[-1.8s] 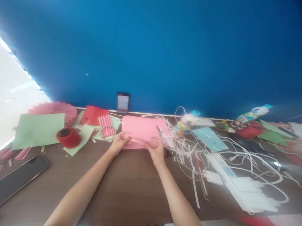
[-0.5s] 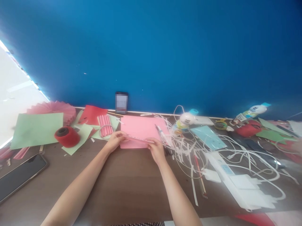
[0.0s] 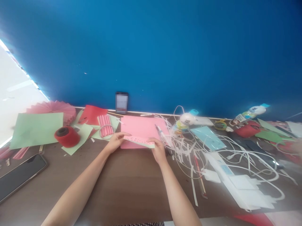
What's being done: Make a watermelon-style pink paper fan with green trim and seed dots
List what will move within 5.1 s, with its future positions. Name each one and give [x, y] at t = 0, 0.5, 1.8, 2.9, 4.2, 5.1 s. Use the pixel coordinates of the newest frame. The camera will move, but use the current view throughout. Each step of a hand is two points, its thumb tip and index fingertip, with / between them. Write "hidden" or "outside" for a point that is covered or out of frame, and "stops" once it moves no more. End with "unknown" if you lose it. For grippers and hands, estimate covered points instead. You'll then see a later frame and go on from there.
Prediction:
left hand: [128, 138]/[130, 135] [129, 136]/[131, 136] [128, 141]/[130, 142] [131, 139]/[133, 139] [131, 138]/[131, 134] [131, 133]/[134, 135]

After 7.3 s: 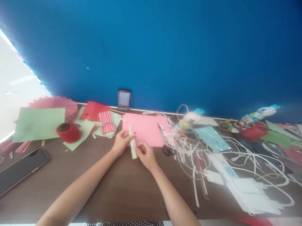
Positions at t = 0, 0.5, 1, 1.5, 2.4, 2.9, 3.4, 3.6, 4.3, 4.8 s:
pleated pink paper with green trim: [133, 143] [131, 151] [132, 152] [134, 152] [140, 148] [143, 146] [138, 136] [136, 134] [133, 140] [143, 135]
left hand: [135, 135]/[133, 132] [138, 149]/[140, 146] [138, 150]/[141, 145] [138, 151]/[141, 148] [137, 154]/[141, 149] [135, 156]/[141, 149] [128, 130]/[127, 126] [121, 124]/[123, 124] [135, 137]/[138, 135] [115, 133]/[114, 130]
right hand: [138, 146]/[139, 146] [143, 144]/[143, 145] [142, 142]/[143, 146] [144, 143]/[147, 141] [146, 141]/[148, 135] [153, 136]/[153, 137] [152, 138]/[155, 141] [150, 139]/[151, 140] [138, 144]/[139, 140] [147, 142]/[148, 140]

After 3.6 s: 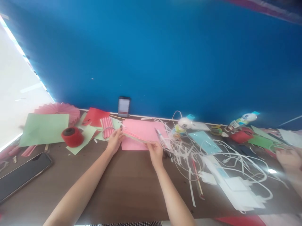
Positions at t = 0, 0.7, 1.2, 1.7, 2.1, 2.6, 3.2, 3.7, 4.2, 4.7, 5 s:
pleated pink paper with green trim: [135, 138] [133, 143] [142, 138] [141, 139] [141, 139] [141, 138] [141, 138] [143, 136] [140, 136] [143, 136] [143, 137]
pleated pink paper with green trim: [107, 127] [107, 127] [107, 127] [107, 127] [107, 127] [107, 127] [113, 129] [136, 139] [135, 137] [139, 136] [139, 137]
thin white tape roll: [109, 132] [109, 132] [108, 133] [108, 134] [112, 140] [98, 124] stops
left hand: [122, 129]/[124, 128] [135, 141]/[138, 139] [116, 137]/[115, 135] [111, 140]/[111, 140] [117, 145]/[118, 140] [101, 125]/[103, 118] [119, 131]/[116, 126] [137, 138]/[134, 141] [139, 139]/[135, 143] [141, 141]/[138, 139] [141, 141]/[137, 139]
right hand: [149, 142]/[149, 143] [138, 147]/[139, 144] [146, 145]/[147, 144] [146, 146]/[145, 145] [145, 146]/[144, 145] [146, 145]/[144, 145] [145, 145]/[144, 141] [148, 145]/[146, 140] [145, 147]/[142, 144] [143, 146]/[142, 145] [143, 146]/[142, 144]

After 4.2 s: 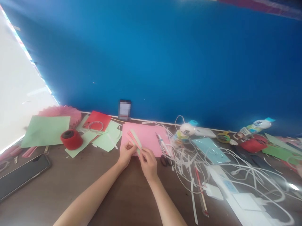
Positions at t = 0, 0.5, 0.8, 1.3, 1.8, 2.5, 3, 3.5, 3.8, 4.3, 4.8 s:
pleated pink paper with green trim: [138, 141] [142, 141] [141, 142] [143, 144] [144, 154] [143, 155] [145, 153] [146, 153] [146, 153] [145, 152] [144, 147]
pleated pink paper with green trim: [134, 142] [137, 141] [137, 142] [140, 144] [142, 151] [142, 153] [143, 151] [144, 151] [145, 152] [144, 152] [142, 147]
left hand: [138, 144]/[133, 148] [139, 146]/[136, 145] [139, 146]/[136, 144] [142, 148]/[137, 144] [141, 155]/[141, 153] [142, 156]/[146, 154] [143, 153]/[145, 150] [142, 155]/[143, 150] [142, 152]/[144, 154] [139, 153]/[139, 152] [140, 151]/[137, 139]
right hand: [143, 153]/[140, 150] [141, 152]/[140, 151] [141, 151]/[141, 149] [142, 151]/[142, 151] [151, 149]/[150, 143] [152, 148]/[149, 142] [153, 146]/[154, 145] [151, 146]/[152, 145] [146, 151]/[147, 145] [153, 147]/[154, 146] [157, 145]/[158, 143]

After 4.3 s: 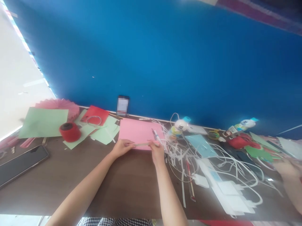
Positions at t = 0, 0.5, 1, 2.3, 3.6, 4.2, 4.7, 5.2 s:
pleated pink paper with green trim: [142, 145] [141, 140] [138, 142] [136, 142] [142, 137] stops
pleated pink paper with green trim: [141, 144] [140, 139] [136, 141] [133, 143] [132, 148] [133, 146] [133, 145] [133, 142]
thin white tape roll: [94, 121] [94, 121] [94, 121] [94, 121] [94, 121] [94, 121] [93, 120] [130, 114]
left hand: [136, 145]/[136, 145] [137, 144]/[134, 132] [134, 138]/[139, 138] [132, 140]/[132, 134] [135, 143]/[132, 134] [134, 142]/[136, 140] [134, 143]/[135, 137] unknown
right hand: [149, 140]/[150, 140] [154, 139]/[154, 137] [141, 145]/[141, 142] [144, 141]/[143, 140] [149, 142]/[148, 142] [173, 133]/[170, 133] [100, 125]/[97, 126] [127, 118]/[126, 119]

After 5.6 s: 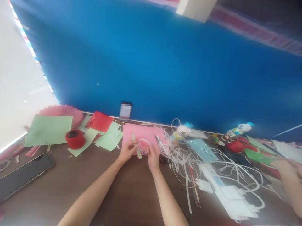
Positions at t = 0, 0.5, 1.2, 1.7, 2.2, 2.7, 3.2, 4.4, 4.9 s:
thin white tape roll: [143, 147] [144, 149] [142, 148] [141, 148] [142, 149] [146, 151] [146, 154] [159, 151] [158, 150]
left hand: [138, 144]/[139, 141] [139, 146]/[140, 144] [137, 146]/[139, 144] [137, 147]/[140, 145] [138, 147]/[141, 146] [136, 145]/[137, 142] [136, 144]/[136, 140] [137, 144]/[141, 145] [138, 146]/[141, 147]
right hand: [152, 144]/[151, 148] [147, 148]/[146, 146] [145, 149]/[143, 145] [145, 149]/[143, 146] [144, 149]/[140, 147] [154, 145]/[145, 145] [171, 147]/[146, 145] [142, 149]/[141, 150] [142, 148]/[140, 150]

